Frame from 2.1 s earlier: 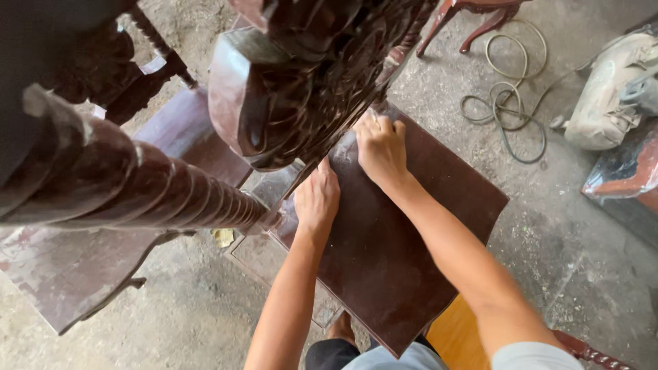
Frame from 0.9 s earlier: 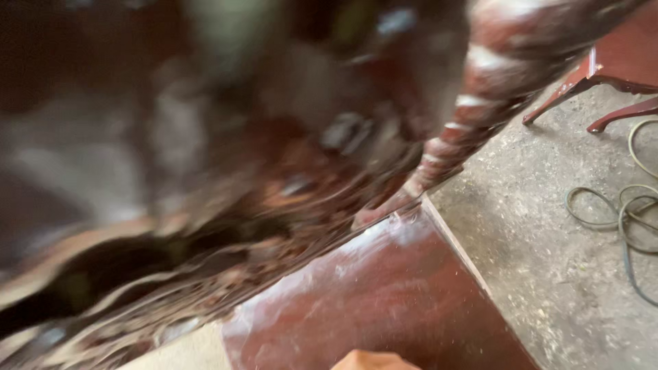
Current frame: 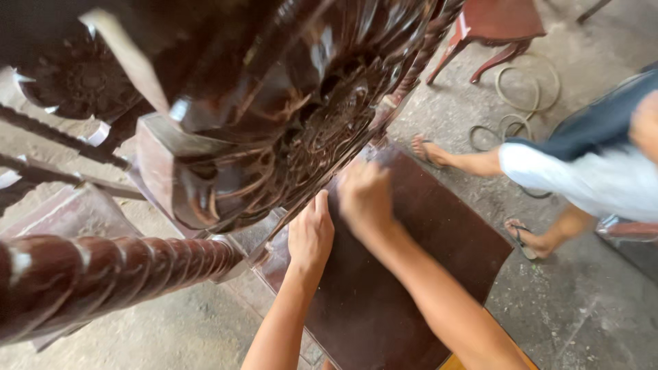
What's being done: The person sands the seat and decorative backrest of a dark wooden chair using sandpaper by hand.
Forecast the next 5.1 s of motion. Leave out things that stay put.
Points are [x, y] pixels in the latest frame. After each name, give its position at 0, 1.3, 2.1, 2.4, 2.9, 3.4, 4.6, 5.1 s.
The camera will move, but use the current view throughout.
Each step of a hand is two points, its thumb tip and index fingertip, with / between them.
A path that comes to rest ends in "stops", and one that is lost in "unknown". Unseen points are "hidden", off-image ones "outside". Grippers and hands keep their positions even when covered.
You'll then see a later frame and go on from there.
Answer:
worn reddish-brown folded sandpaper: hidden [347, 171] [353, 167] [354, 163] [346, 166] [335, 175] [350, 158] [354, 146]
left hand: [322, 205]/[324, 191] [321, 206]/[323, 193] [321, 202]/[322, 195] [320, 202]/[322, 197] [320, 202]/[322, 195] [321, 199]/[322, 186] [316, 199]/[312, 181] [313, 196]/[311, 185]
right hand: [341, 186]/[342, 185] [352, 177]/[351, 171] [353, 178]/[354, 171] [352, 176]/[351, 170] [350, 178]/[349, 172] [347, 175]/[347, 168] [343, 177]/[345, 166] [350, 164]/[350, 163]

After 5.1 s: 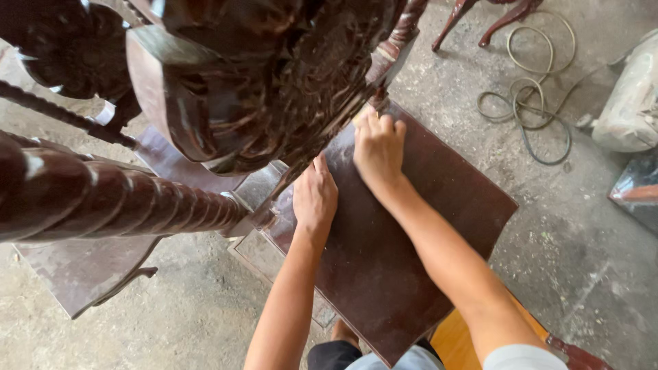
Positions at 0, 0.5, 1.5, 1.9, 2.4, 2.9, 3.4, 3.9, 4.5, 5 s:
worn reddish-brown folded sandpaper: [361, 115] [346, 122] [534, 142] [506, 138] [470, 133] [418, 227] [313, 236] [319, 211] [315, 228] [284, 252]
yellow-backed dark sandpaper sheet: hidden hidden hidden hidden hidden [393, 248] [246, 293] hidden hidden hidden
left hand: [322, 166]/[319, 156] [326, 169]/[326, 166] [323, 182]/[316, 167] [419, 170]/[413, 137] [399, 175]/[393, 149] [412, 237]/[396, 231] [267, 259]/[198, 285] [273, 251]/[218, 268] [265, 246]/[218, 268] [260, 245]/[217, 266]
right hand: [357, 134]/[357, 133] [358, 137]/[350, 137] [513, 124]/[505, 119] [470, 94]/[464, 89] [476, 138]/[462, 130] [424, 235]/[405, 229] [325, 233]/[302, 240] [330, 216]/[307, 220] [324, 233]/[303, 237] [298, 253]/[279, 257]

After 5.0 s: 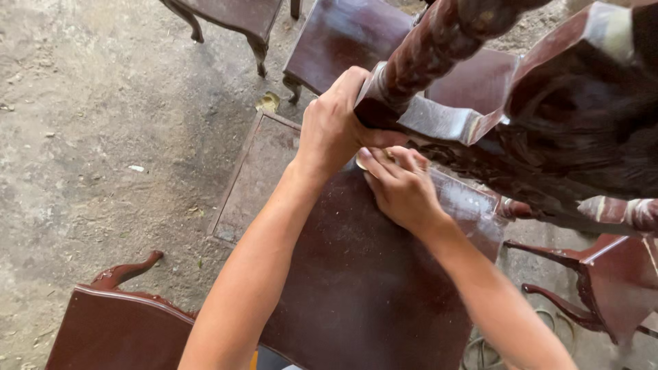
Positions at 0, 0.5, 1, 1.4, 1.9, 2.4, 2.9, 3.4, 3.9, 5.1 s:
worn reddish-brown folded sandpaper: [368, 159] [379, 172] [386, 169] [370, 167] [397, 179] [392, 174] [396, 162] [385, 175] [397, 173] [390, 166]
left hand: [406, 129]/[368, 85] [404, 134]/[363, 82] [408, 138]/[367, 81] [411, 143]/[365, 85] [405, 138]/[366, 82] [407, 139]/[365, 88] [409, 136]/[368, 87] [412, 145]/[370, 88] [406, 138]/[367, 88] [409, 130]/[368, 82]
right hand: [369, 175]/[363, 155] [385, 184]/[368, 164] [391, 180]/[375, 162] [375, 178]/[362, 162] [404, 192]/[388, 170] [394, 182]/[383, 161] [395, 174]/[384, 156] [392, 180]/[373, 161] [398, 179]/[384, 162] [386, 176]/[374, 160]

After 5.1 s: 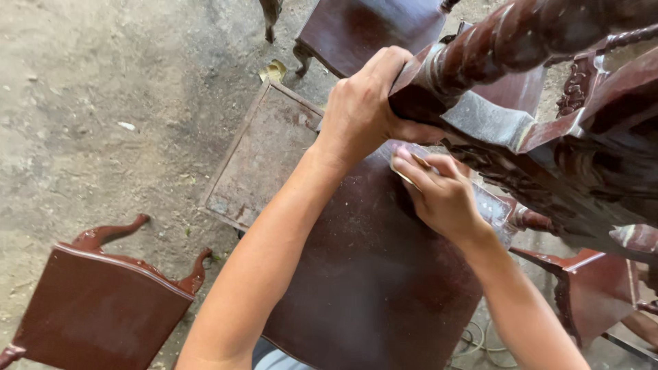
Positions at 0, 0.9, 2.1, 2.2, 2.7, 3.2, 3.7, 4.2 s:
worn reddish-brown folded sandpaper: [409, 165] [419, 181] [401, 341] [402, 350] [441, 360] [488, 356] [426, 315] [314, 302]
yellow-backed dark sandpaper sheet: hidden hidden hidden hidden hidden hidden [354, 332] [228, 313]
left hand: [442, 130]/[406, 71] [441, 129]/[407, 71] [290, 224]/[330, 202] [336, 221]/[373, 192] [383, 199]/[398, 173] [368, 172]/[398, 148] [413, 285]/[416, 270] [304, 292]/[298, 286]
right hand: [402, 176]/[393, 157] [403, 185]/[398, 166] [420, 357]/[425, 344] [419, 359]/[424, 347] outside/[451, 362] [493, 366]/[496, 350] [443, 318]/[429, 302] [326, 303]/[316, 289]

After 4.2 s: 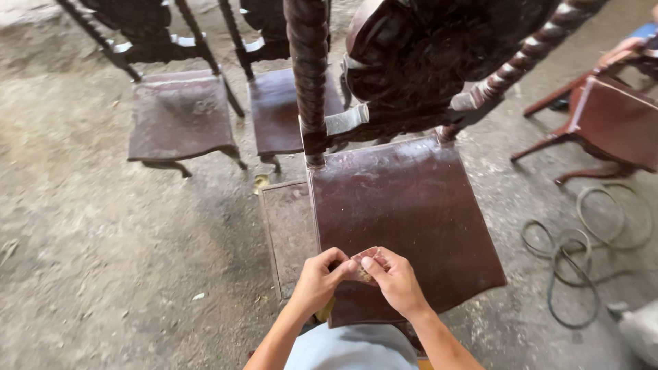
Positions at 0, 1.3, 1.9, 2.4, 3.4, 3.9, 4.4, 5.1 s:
worn reddish-brown folded sandpaper: [364, 265] [365, 225] [355, 312] [367, 313] [287, 165] [294, 161] [297, 157] [290, 159]
yellow-backed dark sandpaper sheet: [325, 308] [350, 279] [368, 269] [389, 269] [383, 195] [380, 159] [398, 157] [425, 155]
left hand: [354, 264]/[350, 266] [358, 238]/[357, 240] [363, 258]/[365, 264] [383, 264]/[385, 267] [311, 127]/[295, 107] [313, 126]/[295, 113] [318, 123]/[299, 107] [313, 131]/[292, 112]
right hand: [368, 258]/[359, 258] [365, 280]/[358, 280] [402, 277]/[404, 274] [402, 274]/[389, 260] [349, 170]/[346, 167] [396, 151]/[382, 166] [370, 156]/[367, 164] [400, 163]/[404, 156]

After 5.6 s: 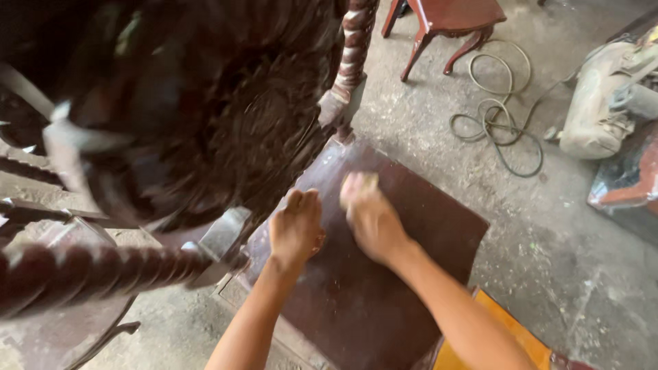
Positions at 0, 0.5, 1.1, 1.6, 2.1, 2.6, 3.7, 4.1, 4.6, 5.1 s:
worn reddish-brown folded sandpaper: [318, 242] [345, 209] [356, 255] [384, 248] [332, 213] [317, 218] [315, 212] [309, 217] [312, 216] [317, 209]
yellow-backed dark sandpaper sheet: [361, 185] [365, 288] [331, 347] stops
left hand: [318, 216]/[313, 205] [346, 157]/[335, 163] [352, 261]/[340, 250] [380, 254]/[378, 253] [315, 297]/[308, 299] [287, 284]/[264, 290] [278, 283]/[261, 283] stops
right hand: [353, 216]/[348, 195] [377, 301]/[371, 270] [372, 259]/[366, 252] [380, 235]/[374, 230] [332, 216]/[332, 214] [316, 220]/[317, 216] [313, 214]/[316, 212] [308, 216]/[312, 214] [309, 216]/[311, 215] [314, 212]/[316, 210]

